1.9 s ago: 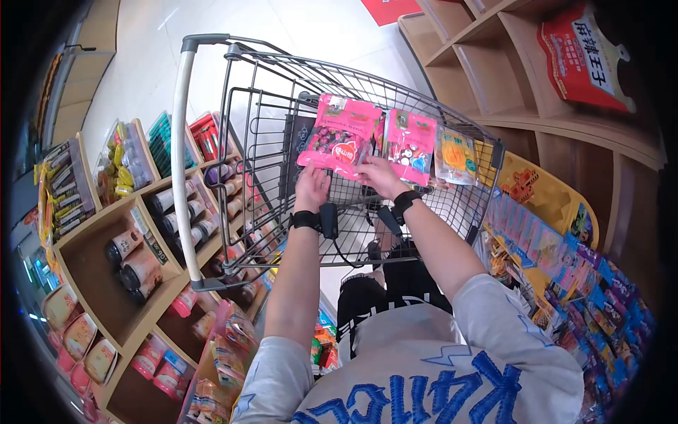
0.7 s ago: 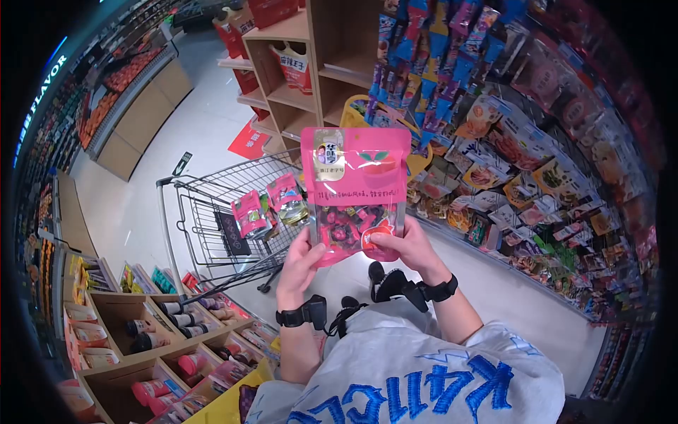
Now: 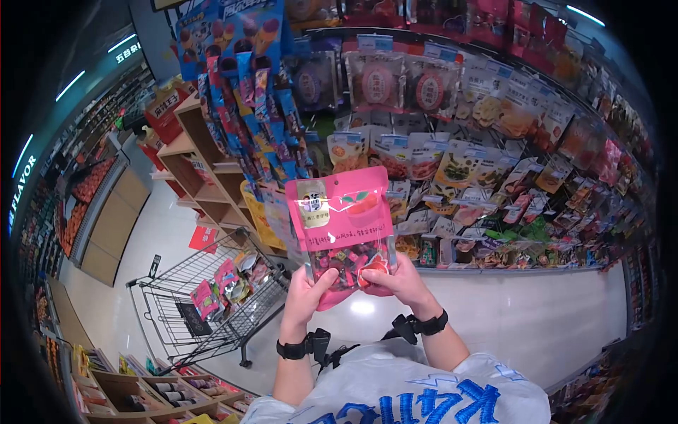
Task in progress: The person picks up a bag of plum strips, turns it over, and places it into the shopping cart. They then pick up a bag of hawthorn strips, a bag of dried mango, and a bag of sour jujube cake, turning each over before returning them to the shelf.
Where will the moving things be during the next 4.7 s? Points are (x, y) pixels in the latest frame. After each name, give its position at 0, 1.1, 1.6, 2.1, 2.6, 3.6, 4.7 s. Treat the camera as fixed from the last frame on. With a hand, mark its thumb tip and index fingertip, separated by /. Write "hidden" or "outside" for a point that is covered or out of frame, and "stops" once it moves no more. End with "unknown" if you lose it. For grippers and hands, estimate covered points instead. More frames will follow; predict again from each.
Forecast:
pink hawthorn snack bag with red label: (344, 233) (407, 175) (346, 149) (367, 164) (386, 152) (351, 149) (383, 196)
left hand: (335, 270)/(335, 261) (384, 200)/(384, 190) (361, 196)/(349, 165) (347, 179)/(364, 176) (386, 206)/(361, 169) (382, 198)/(370, 169) (362, 188)/(350, 174)
right hand: (366, 273)/(364, 264) (421, 215)/(421, 209) (373, 206)/(380, 168) (397, 197)/(395, 189) (405, 187)/(403, 180) (377, 210)/(384, 178) (398, 197)/(400, 169)

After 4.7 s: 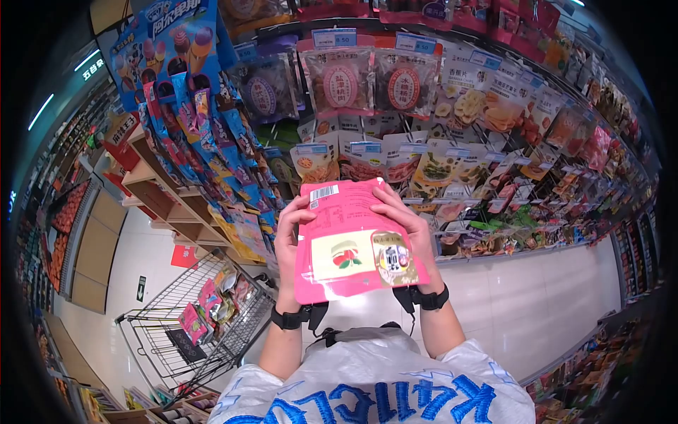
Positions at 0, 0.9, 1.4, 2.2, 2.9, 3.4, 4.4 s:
pink hawthorn snack bag with red label: (355, 240) (314, 226) (275, 210) (276, 76) outside outside outside
left hand: (329, 231)/(312, 215) (251, 217)/(274, 211) (211, 211)/(252, 210) (266, 123)/(250, 101) (311, 4)/outside outside outside
right hand: (372, 239)/(373, 203) (363, 204)/(343, 200) (342, 194)/(303, 205) (330, 75)/(334, 40) outside outside outside

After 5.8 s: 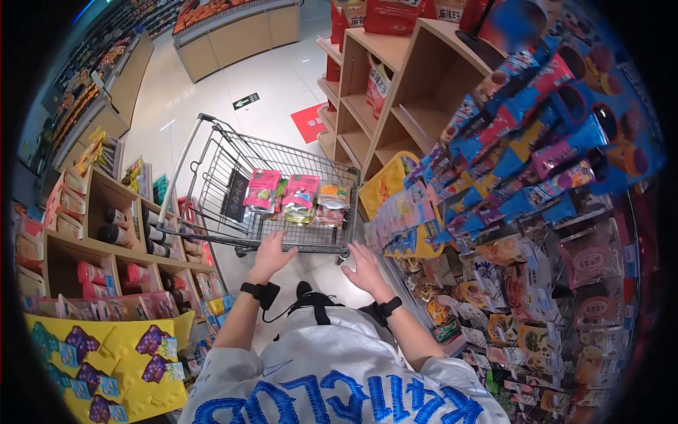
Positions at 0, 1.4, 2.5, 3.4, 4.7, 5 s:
metal wire shopping cart: (270, 196) (245, 209) (290, 263) (329, 328) (376, 396) (385, 404)
left hand: (296, 252)/(287, 230) (239, 266)/(239, 258) (260, 303)/(264, 302) (298, 358)/(301, 356) (334, 415)/(340, 412) (340, 416)/(351, 414)
right hand: (344, 267)/(351, 245) (301, 291)/(305, 274) (336, 341)/(336, 325) (356, 390)/(368, 369) outside outside

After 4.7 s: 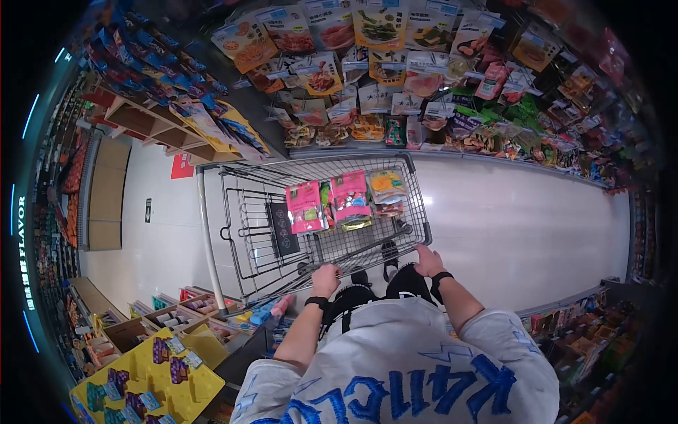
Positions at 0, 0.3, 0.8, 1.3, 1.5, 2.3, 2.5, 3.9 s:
metal wire shopping cart: (318, 223) (339, 219) (372, 215) (424, 205) (422, 199) (453, 212) (462, 222) (510, 259)
left hand: (339, 283)/(339, 275) (345, 278)/(352, 266) (366, 281)/(366, 274) (296, 179)/(277, 164) (305, 193)/(299, 183) (328, 211)/(331, 202) (307, 191)/(311, 183) (296, 159)/(298, 155)
right hand: (415, 266)/(415, 246) (423, 280)/(428, 264) (429, 290)/(445, 278) unknown

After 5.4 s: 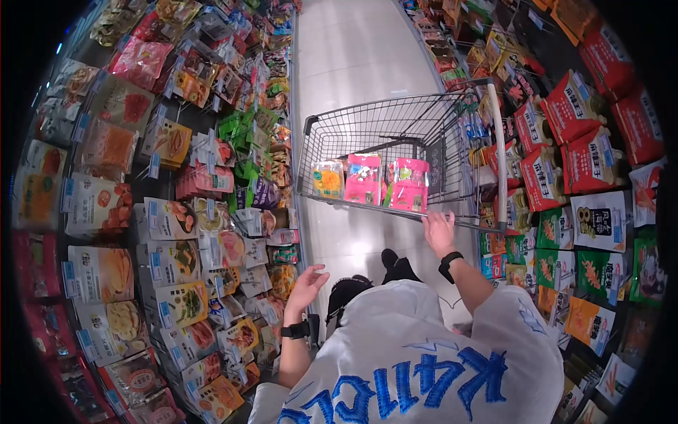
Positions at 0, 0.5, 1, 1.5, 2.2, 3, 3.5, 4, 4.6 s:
metal wire shopping cart: (403, 161) (316, 145) (234, 131) (198, 238) stops
pink hawthorn snack bag with blue label: (362, 180) (362, 180) (362, 180) (362, 180) (349, 168) (293, 125) (212, 220) (199, 323) (162, 335)
left hand: (327, 275)/(324, 268) (300, 248)/(299, 240) (283, 217)/(285, 211) (328, 169)/(329, 175) (346, 165)/(345, 166) (289, 138)/(299, 139) (201, 251)/(198, 240) (185, 346)/(183, 335) (178, 350)/(172, 350)
right hand: (424, 220)/(428, 213) (419, 203)/(424, 199) (402, 186)/(412, 184) (370, 168)/(378, 170) (350, 157)/(351, 160) (305, 121)/(300, 122) (230, 234)/(221, 230) (202, 320)/(198, 317) (185, 336)/(178, 332)

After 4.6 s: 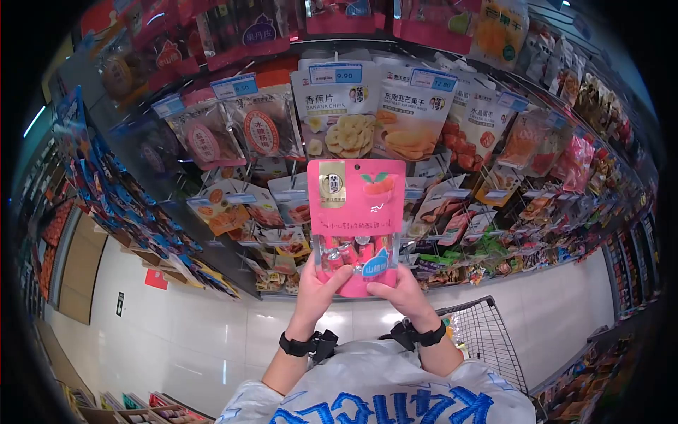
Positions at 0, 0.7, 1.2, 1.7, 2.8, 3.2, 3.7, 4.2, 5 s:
pink hawthorn snack bag with blue label: (356, 226) (372, 191) (377, 221) (355, 210) (322, 215) (345, 227) (350, 265) (360, 279) (358, 264)
left hand: (350, 266)/(340, 243) (380, 273)/(347, 229) (349, 295)/(353, 236) (350, 264)/(337, 245) (320, 255)/(325, 242) (336, 254)/(334, 239) (335, 267)/(330, 249) (343, 277)/(331, 260) (308, 261)/(326, 256)
right hand: (371, 284)/(369, 263) (382, 262)/(374, 233) (370, 268)/(392, 213) (380, 258)/(399, 216) (377, 257)/(388, 223) (378, 257)/(381, 230) (383, 266)/(384, 249) (380, 277)/(386, 257) (399, 252)/(381, 246)

